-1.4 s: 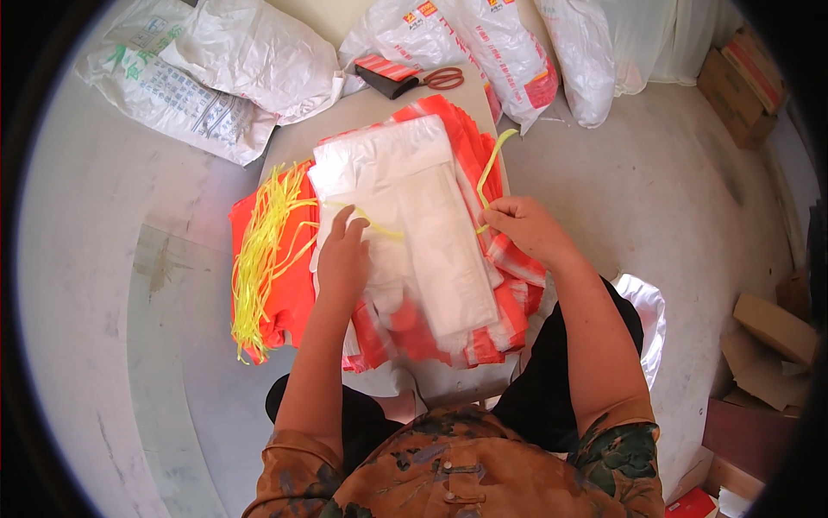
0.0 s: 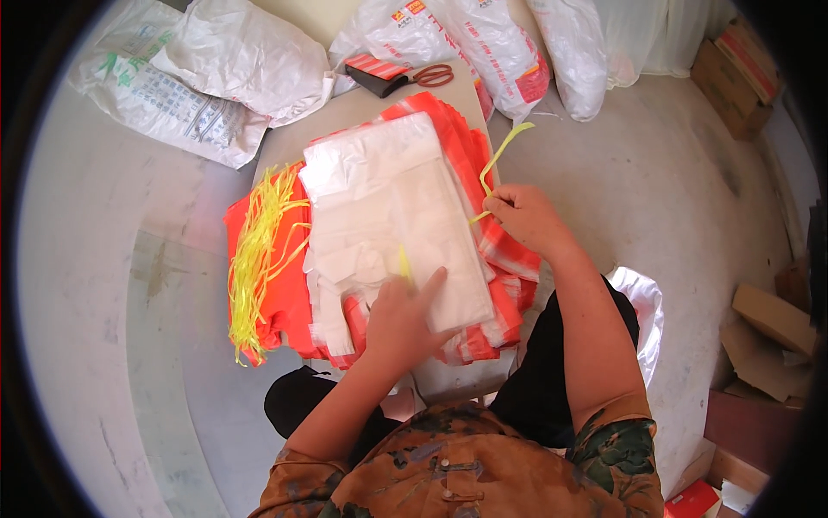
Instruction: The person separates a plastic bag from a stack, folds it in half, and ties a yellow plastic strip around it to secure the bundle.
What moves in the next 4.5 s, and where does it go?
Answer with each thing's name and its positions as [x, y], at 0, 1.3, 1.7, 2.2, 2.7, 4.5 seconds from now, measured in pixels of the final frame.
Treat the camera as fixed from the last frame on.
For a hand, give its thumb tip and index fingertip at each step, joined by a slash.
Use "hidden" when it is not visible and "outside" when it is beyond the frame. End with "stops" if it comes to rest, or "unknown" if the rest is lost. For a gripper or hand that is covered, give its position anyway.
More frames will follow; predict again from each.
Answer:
yellow plastic strip: [486, 207] [432, 200] [403, 228] [423, 227] [418, 236] [429, 244]
left hand: [453, 333]/[441, 273] [405, 289]/[413, 268] [392, 234]/[399, 225] [412, 240]/[410, 228] [408, 242]/[405, 241] [417, 260]/[417, 256]
right hand: [490, 202]/[498, 213] [441, 211]/[439, 207] [424, 223]/[420, 220] [418, 231]/[421, 231] [438, 228]/[424, 225] [437, 236]/[437, 230]

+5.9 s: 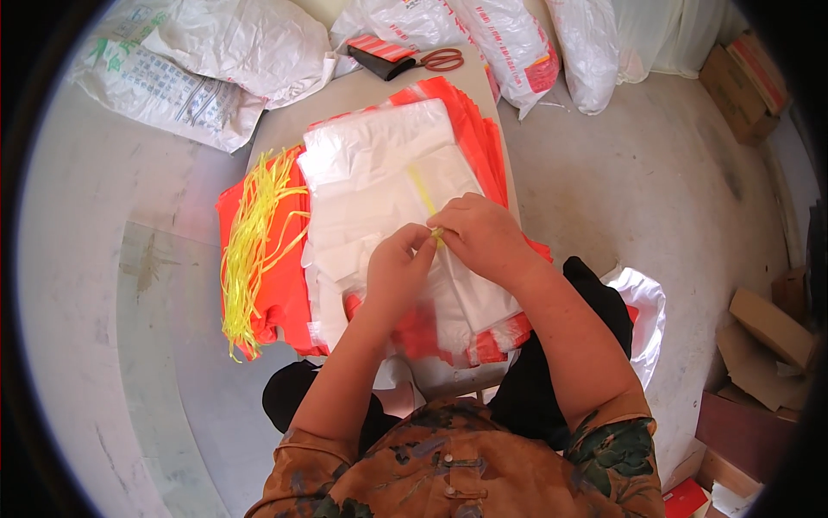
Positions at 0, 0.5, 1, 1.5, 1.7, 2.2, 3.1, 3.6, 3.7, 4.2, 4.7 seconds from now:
white plastic bag bundle: [458, 242] [462, 245] [461, 240] [428, 244] [428, 268] [436, 270] [436, 269] [579, 154] [663, 161] [620, 371] [606, 335]
yellow plastic strip: [437, 233] [440, 239] [449, 238] [421, 239] [426, 258] [431, 259] [431, 261] [583, 143] [669, 149] [623, 365] [605, 334]
left hand: [430, 242]/[430, 241] [433, 236]/[428, 241] [413, 238]/[410, 222] [414, 269]/[419, 249] [409, 282]/[421, 269] [426, 288]/[427, 261] [451, 319]/[431, 284] [457, 410]/[466, 385] [432, 403]/[439, 383] [405, 380]/[408, 372] [403, 379]/[406, 373]
right hand: [445, 231]/[435, 222] [448, 238]/[438, 234] [473, 241]/[461, 217] [463, 225]/[450, 189] [444, 226]/[440, 199] [466, 251]/[469, 228] [456, 277]/[439, 255] [598, 198]/[587, 157] [669, 206]/[659, 166] [622, 380]/[620, 360] [601, 360]/[601, 353]

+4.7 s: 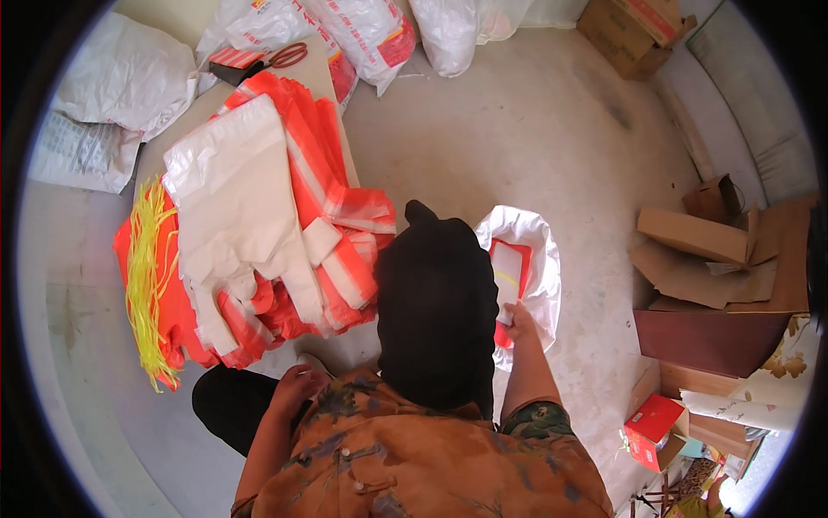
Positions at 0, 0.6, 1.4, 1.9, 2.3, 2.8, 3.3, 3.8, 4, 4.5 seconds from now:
yellow plastic strip: [506, 278] [509, 295] [512, 296] hidden hidden hidden hidden hidden hidden hidden
left hand: [310, 370]/[313, 363] [309, 371]/[311, 366] [307, 375]/[310, 371] [309, 378]/[311, 374] [320, 366]/[324, 363] [331, 358]/[333, 351] [331, 373]/[335, 360] [230, 303]/[202, 267] [234, 285]/[216, 243] [237, 278]/[220, 238]
right hand: [509, 305]/[509, 299] [509, 322]/[515, 320] [491, 315]/[496, 300] [478, 307]/[482, 299] [531, 201]/[531, 193] [264, 246]/[250, 199] [255, 255]/[243, 205] [289, 289]/[254, 273] [314, 282]/[288, 276] [265, 296]/[242, 279]

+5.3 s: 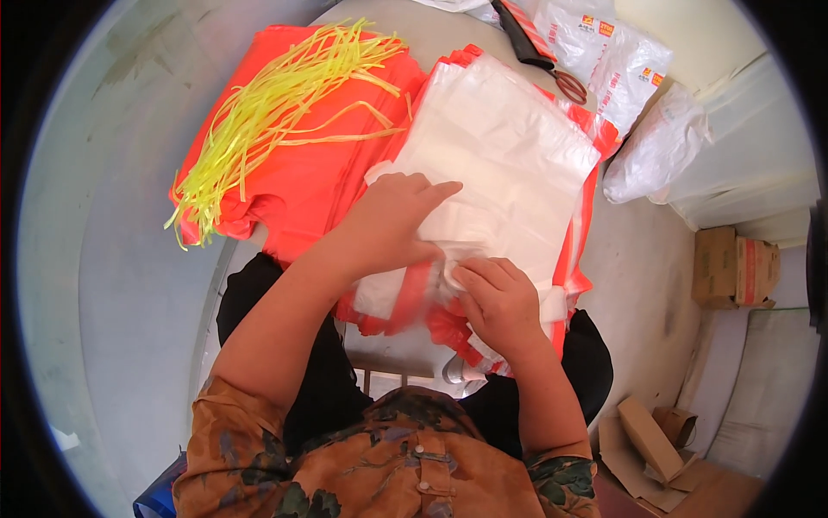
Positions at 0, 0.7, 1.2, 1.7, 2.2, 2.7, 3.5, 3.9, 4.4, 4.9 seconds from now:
left hand: [430, 242]/[455, 191] [455, 242]/[474, 214] [432, 228]/[442, 215] [372, 234]/[386, 224] [456, 250]/[465, 239] [437, 238]/[447, 234] [462, 256]/[458, 246] [462, 244]/[462, 230] [463, 234]/[461, 227] [471, 227]/[472, 223]
right hand: [470, 291]/[460, 272] [465, 293]/[455, 273] [462, 298]/[458, 276] [461, 305]/[458, 277] [460, 308]/[456, 282] [469, 279]/[469, 268] [547, 276]/[541, 258] [558, 284]/[553, 258] [552, 290]/[550, 256] [553, 276]/[558, 244]

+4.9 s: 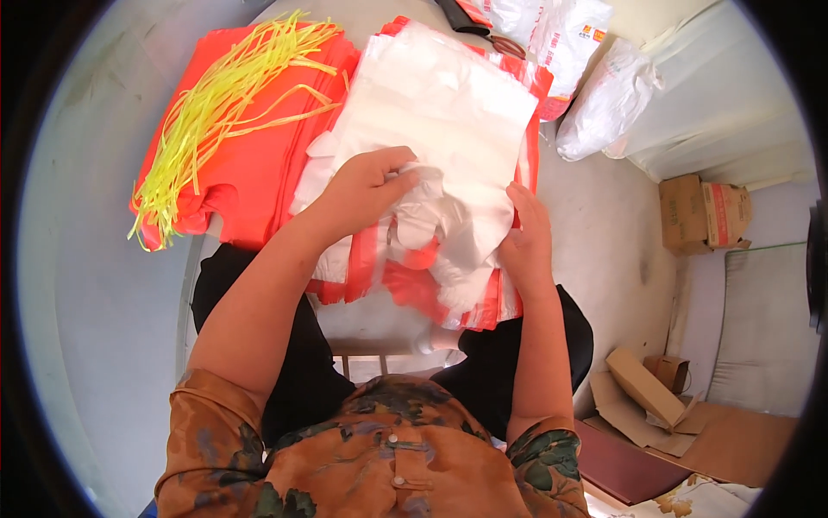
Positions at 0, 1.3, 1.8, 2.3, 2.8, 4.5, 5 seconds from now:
left hand: [413, 180]/[414, 177] [407, 225]/[406, 223] [402, 234]/[408, 229] [406, 229]/[408, 226] [426, 206]/[415, 203] [388, 218]/[392, 200] [381, 163]/[368, 171]
right hand: [509, 224]/[508, 191] [493, 279]/[491, 260] [465, 182]/[453, 170] [439, 192]/[430, 170] [458, 181]/[452, 167] [476, 217]/[468, 204] [476, 164]/[477, 165]

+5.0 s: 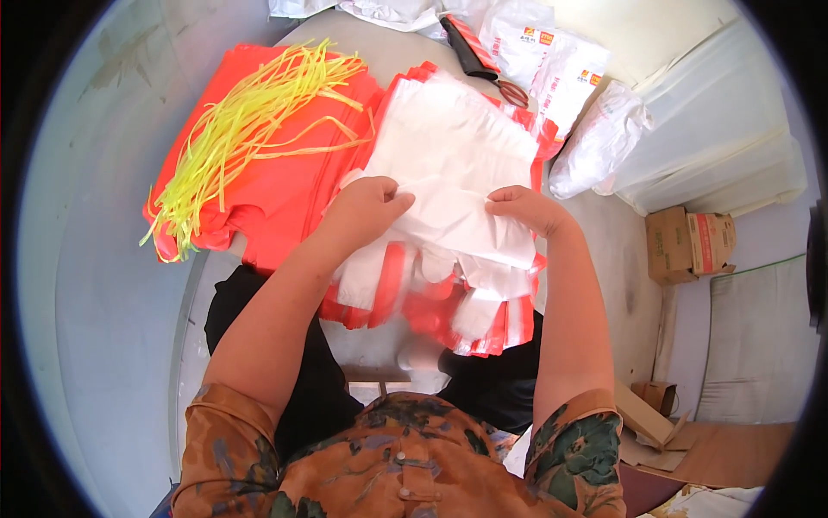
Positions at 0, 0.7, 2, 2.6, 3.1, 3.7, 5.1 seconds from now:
white plastic bag: [453, 179] [458, 185] [458, 187] [458, 188] [461, 203] [478, 222] [460, 213]
left hand: [406, 201]/[391, 207] [398, 196]/[384, 206] [400, 228]/[403, 206] [390, 236]/[410, 204] [387, 231]/[416, 206] [410, 214]/[413, 202] [439, 241]/[457, 211]
right hand: [486, 206]/[485, 206] [523, 243]/[529, 220] [527, 239]/[523, 234] [519, 264]/[517, 239] [526, 263]/[522, 239] [543, 236]/[536, 238] [477, 243]/[470, 214]

